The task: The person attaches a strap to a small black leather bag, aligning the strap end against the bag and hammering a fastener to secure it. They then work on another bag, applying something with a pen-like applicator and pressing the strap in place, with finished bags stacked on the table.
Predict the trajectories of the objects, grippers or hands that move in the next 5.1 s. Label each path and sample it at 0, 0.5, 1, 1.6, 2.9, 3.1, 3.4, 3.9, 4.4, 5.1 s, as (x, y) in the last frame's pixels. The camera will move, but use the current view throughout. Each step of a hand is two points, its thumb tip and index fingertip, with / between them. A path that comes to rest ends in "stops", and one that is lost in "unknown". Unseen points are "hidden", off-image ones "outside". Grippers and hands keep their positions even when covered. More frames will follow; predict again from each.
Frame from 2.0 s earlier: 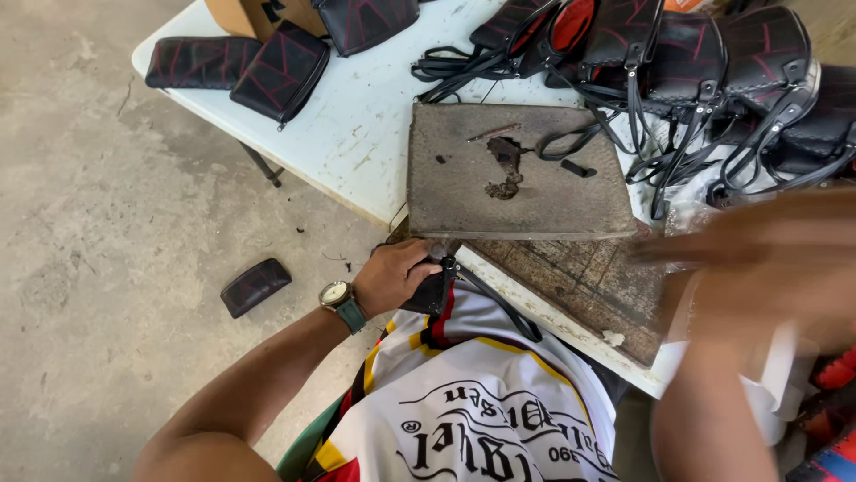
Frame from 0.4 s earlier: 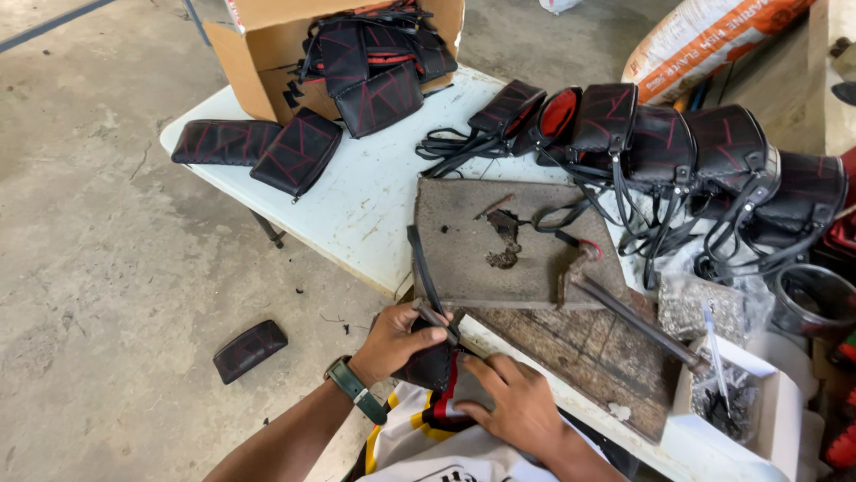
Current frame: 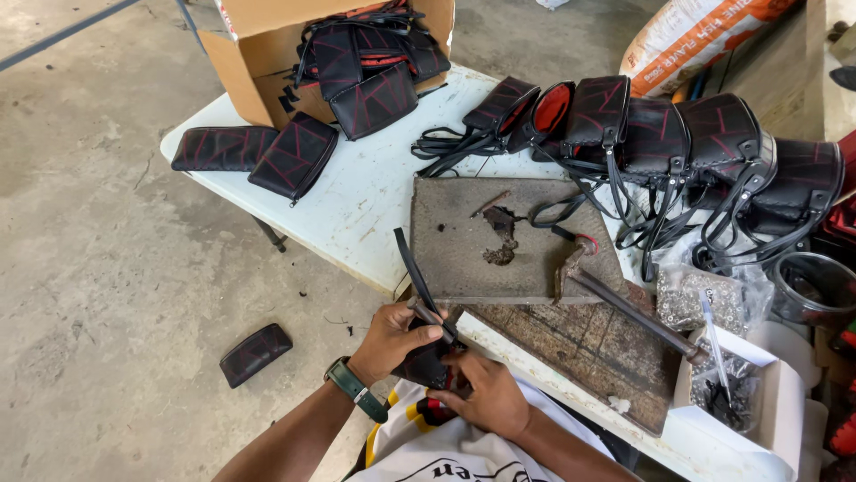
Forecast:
black leather pouch with wrist strap: (425, 364) (429, 356) (416, 343) (423, 352) (422, 355) (423, 354) (423, 352) (422, 351) (430, 348) (574, 260)
metal claw hammer: (618, 303) (618, 303) (618, 303) (618, 303) (766, 308) (841, 302) (547, 300) (606, 313) stops
thick metal rivet setter: (433, 320) (429, 313) (319, 288) (410, 302) (427, 321) (428, 319) (424, 320) (415, 311) (417, 309) hidden
left hand: (438, 330)/(442, 319) (436, 325)/(438, 319) (334, 293)/(331, 292) (424, 319)/(419, 308) (428, 335)/(429, 316) (425, 335)/(429, 318) (427, 334)/(427, 316) (423, 328)/(422, 317) (434, 324)/(429, 317) (486, 222)/(493, 226)
right hand: (437, 399)/(451, 359) (447, 380)/(458, 345) (419, 390)/(416, 356) (416, 387)/(416, 355) (825, 270)/(810, 266) (786, 285)/(787, 271) (546, 324)/(559, 307) (496, 359)/(489, 329) (421, 393)/(427, 384) (628, 315)/(657, 318)

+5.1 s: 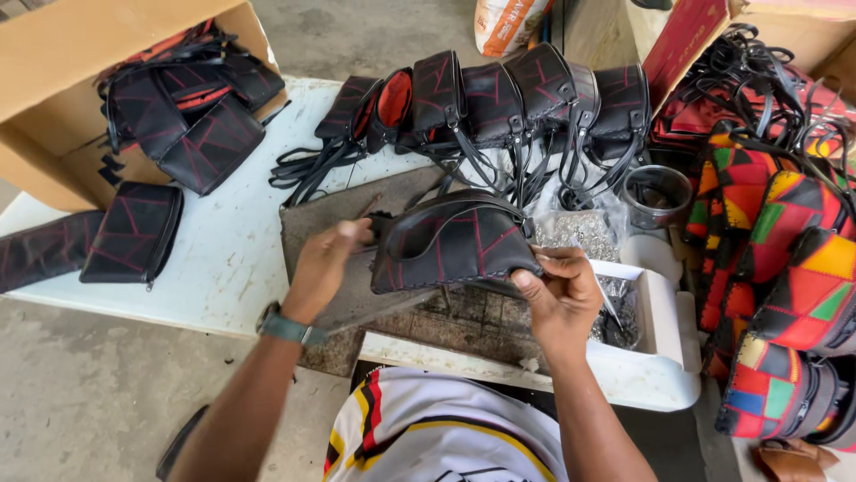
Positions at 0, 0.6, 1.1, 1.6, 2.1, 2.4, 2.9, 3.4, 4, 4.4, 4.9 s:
black leather pouch with wrist strap: (452, 246) (423, 233) (392, 238) (340, 246) (331, 255) (325, 260) (374, 260) (421, 21) (402, 96) stops
black leather pouch with red stitching: (211, 145) (211, 145) (211, 145) (211, 145) (211, 145) (211, 145) (211, 145) (211, 145) (211, 145) (215, 139) (228, 142)
left hand: (364, 237)/(376, 236) (362, 227)/(360, 190) (329, 219)/(335, 187) (282, 232)/(274, 200) (271, 244)/(265, 211) (264, 258)/(253, 219) (275, 246)/(286, 221) (309, 265)/(317, 261) (217, 248)/(195, 236) (209, 176)/(164, 150) (216, 171)/(181, 163)
right hand: (515, 279)/(539, 272) (534, 201)/(522, 195) (538, 212)/(497, 211) (544, 207)/(546, 197) (540, 240)/(550, 239) (514, 239)/(541, 207) (431, 290)/(448, 281) (419, 65)/(428, 70) (434, 149)/(447, 115) (458, 203)/(463, 170) (447, 228)/(447, 205)

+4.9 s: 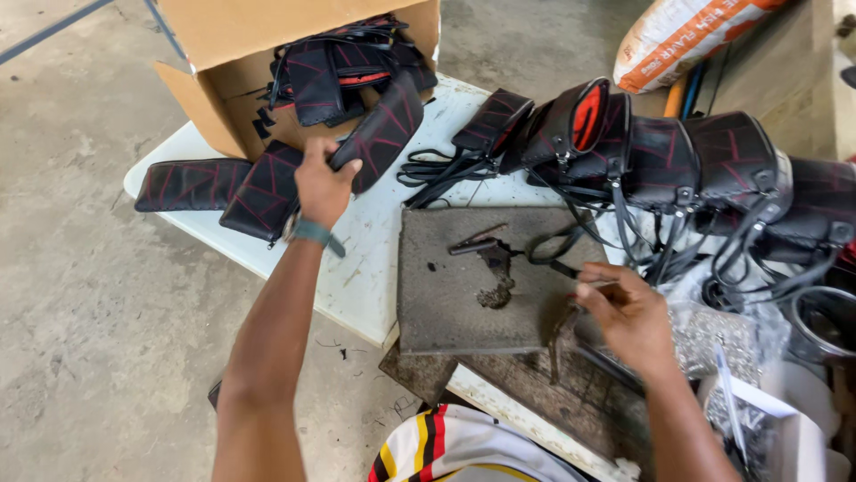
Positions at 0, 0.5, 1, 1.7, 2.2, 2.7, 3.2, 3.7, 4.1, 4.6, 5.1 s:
black leather pouch with red stitching: (379, 134) (562, 282) (569, 322) (592, 378) (592, 328) (579, 317) (576, 316) (592, 309) (600, 313) (607, 312) (592, 291)
clear ballpoint pen: (730, 402) (730, 402) (730, 402) (730, 402) (767, 402) (804, 402) (716, 427) (706, 359) (671, 313) (756, 309) (797, 431)
small black leather tab: hidden hidden hidden hidden hidden hidden hidden (635, 364) (618, 339) (606, 322) (609, 317)
left hand: (363, 160)/(337, 146) (512, 373)/(512, 336) (558, 338)/(531, 327) (575, 426)/(560, 410) (583, 372)/(566, 369) (571, 359)/(552, 354) (566, 349)/(572, 340) (581, 299)/(608, 312) (586, 297)/(577, 315) (604, 329)/(616, 314) (609, 325)/(610, 318)
right hand: (578, 289)/(582, 264) (585, 328)/(611, 286) (606, 394)/(596, 343) (724, 428)/(738, 408) (718, 438)/(760, 425) (776, 420)/(796, 439) (719, 462)/(745, 440) (666, 362)/(670, 337) (632, 330)/(635, 312) (704, 310)/(714, 293) (681, 367)/(705, 367)

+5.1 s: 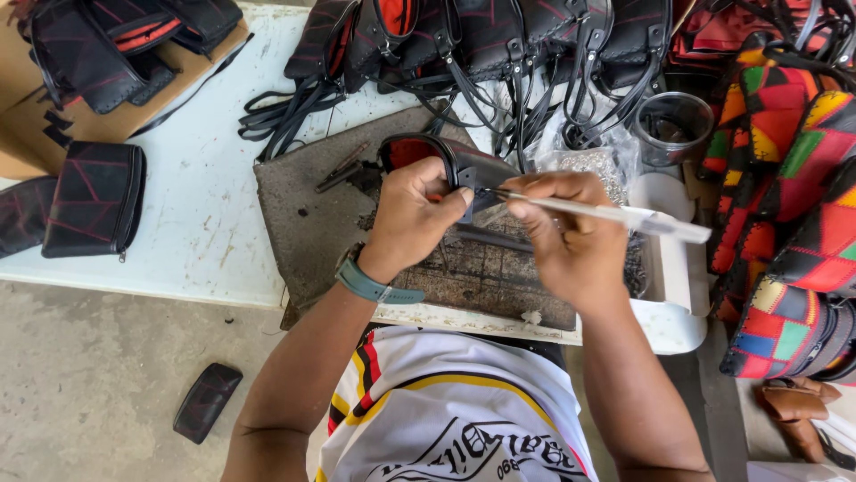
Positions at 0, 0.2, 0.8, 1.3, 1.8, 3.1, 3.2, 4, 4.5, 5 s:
black leather pouch with red stitching: (455, 171) (451, 169) (462, 175) (460, 169) (475, 175) (492, 181) (484, 190) (444, 196) (424, 311) (368, 370)
clear ballpoint pen: (602, 213) (575, 223) (593, 256) (596, 266) (610, 287) (675, 191) (615, 144) (625, 228) (598, 223) (598, 223)
worn gray punching board: (361, 208) (361, 208) (361, 208) (361, 208) (361, 208) (361, 208) (361, 208) (361, 208) (361, 208) (386, 197)
small black leather tab: (467, 187) (481, 193) (496, 195) (494, 196) (496, 182) (523, 197) (530, 205) hidden hidden hidden
left hand: (468, 195)/(468, 188) (477, 202)/(480, 187) (494, 204)/(481, 207) (494, 213)/(482, 209) (496, 195)/(490, 183) (520, 209)/(505, 205) (528, 218)/(517, 209) (402, 148)/(425, 154) (423, 241)/(433, 248) (300, 169)/(279, 164)
right hand: (519, 202)/(538, 194) (497, 199)/(515, 195) (514, 209)/(530, 209) (515, 215)/(532, 212) (521, 243)/(540, 242) (554, 214)/(573, 203) (560, 216)/(578, 203) (618, 257)/(642, 244) (461, 362)/(451, 307) (394, 414)/(395, 363)

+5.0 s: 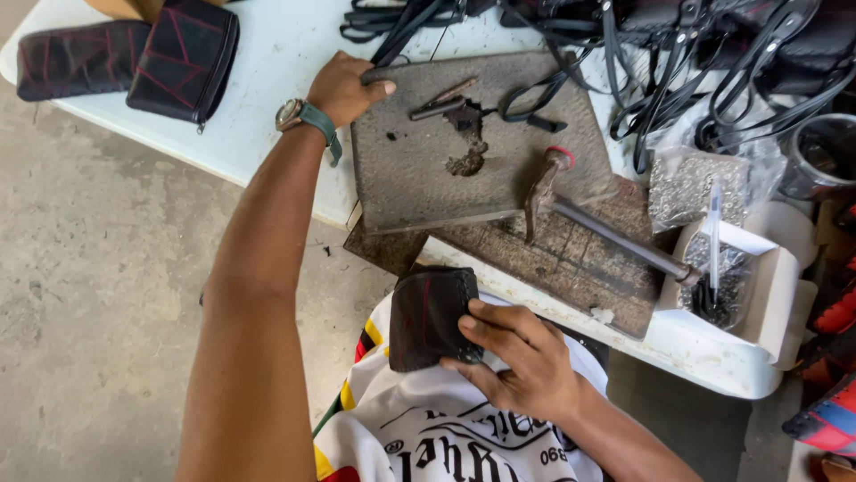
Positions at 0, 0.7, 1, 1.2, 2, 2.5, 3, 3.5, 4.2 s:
black leather pouch with red stitching: (435, 319) (428, 301) (428, 309) (429, 316) (419, 310) (417, 301) (415, 294) (416, 297) (418, 301)
thin rusty hole punch: (449, 92) (449, 92) (443, 100) (440, 105) (426, 124) (399, 110) (383, 217) (385, 240) (392, 250)
worn gray punching board: (475, 145) (478, 160) (464, 166) stops
left hand: (395, 89)/(372, 77) (371, 163)/(346, 136) (454, 128)/(416, 80) (447, 150)/(413, 86) (411, 126)/(411, 126) (404, 117)/(399, 99) (390, 207)/(380, 199) (407, 246)/(400, 235) (416, 267)/(405, 252)
right hand: (449, 369)/(467, 321) (447, 338)/(451, 307) (453, 355)/(462, 315) (451, 364)/(463, 328) (453, 362)/(451, 311) (447, 351)/(428, 302) (442, 340)/(429, 294) stops

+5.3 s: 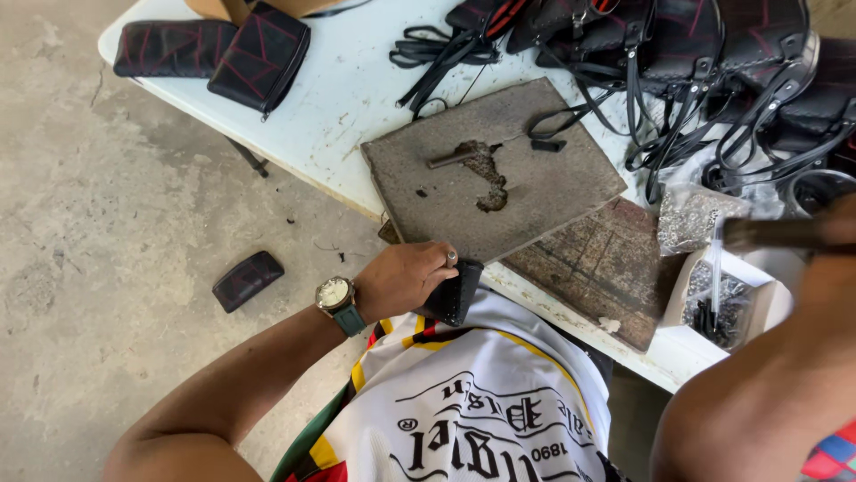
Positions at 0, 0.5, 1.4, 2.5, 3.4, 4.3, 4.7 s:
black leather pouch with red stitching: (452, 292) (452, 293) (449, 299) (438, 281) stops
metal claw hammer: (776, 234) (778, 237) (619, 247) (619, 247) (619, 247) (705, 152) (839, 195)
thin rusty hole punch: (451, 258) (451, 260) (437, 247) (428, 215) (431, 238) (426, 249) (429, 249)
left hand: (452, 276)/(448, 260) (452, 276)/(448, 260) (451, 262)/(437, 255) (444, 224)/(429, 229) (444, 263)/(436, 255) stops
right hand: (700, 242)/(733, 222) (601, 249)/(617, 234) (441, 349)/(444, 305) (439, 326)/(431, 299) (433, 327)/(426, 299) (642, 187)/(651, 182) (666, 203)/(661, 204)

